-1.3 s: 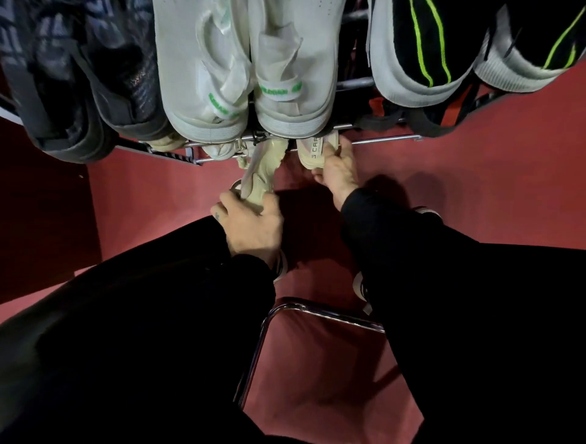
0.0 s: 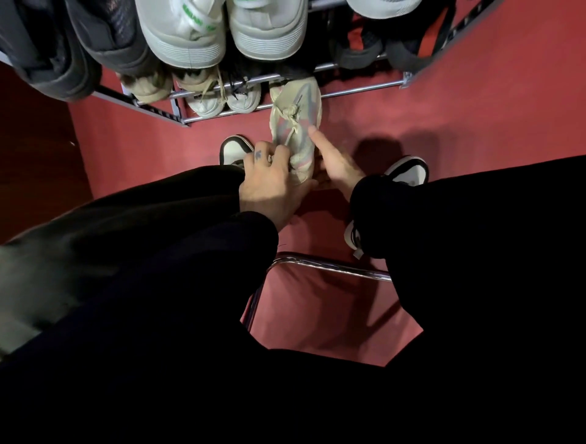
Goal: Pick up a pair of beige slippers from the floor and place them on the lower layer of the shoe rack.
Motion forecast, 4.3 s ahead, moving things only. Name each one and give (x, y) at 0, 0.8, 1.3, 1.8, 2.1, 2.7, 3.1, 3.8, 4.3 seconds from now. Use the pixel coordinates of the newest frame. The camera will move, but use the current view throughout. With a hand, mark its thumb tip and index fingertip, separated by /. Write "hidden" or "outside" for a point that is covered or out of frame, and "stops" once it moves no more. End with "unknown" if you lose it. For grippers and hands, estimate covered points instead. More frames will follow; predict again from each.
beige slipper with laces: (295, 126) (329, 114) (257, 119) (291, 145) (284, 125) (296, 91) (305, 88) (289, 89) (289, 89)
beige slipper with laces: hidden (290, 88) (328, 94) (366, 99) (358, 103) (358, 103) (361, 102) (350, 95) (322, 88)
left hand: (316, 180)/(286, 157) (329, 148)/(326, 147) (246, 131)/(254, 138) (248, 179)/(255, 190) (267, 160)/(274, 166) (295, 98)/(288, 102) (285, 110)/(289, 103) (293, 118)/(286, 118) (287, 129)/(279, 127)
right hand: (309, 125)/(298, 154) (334, 131)/(323, 136) unknown

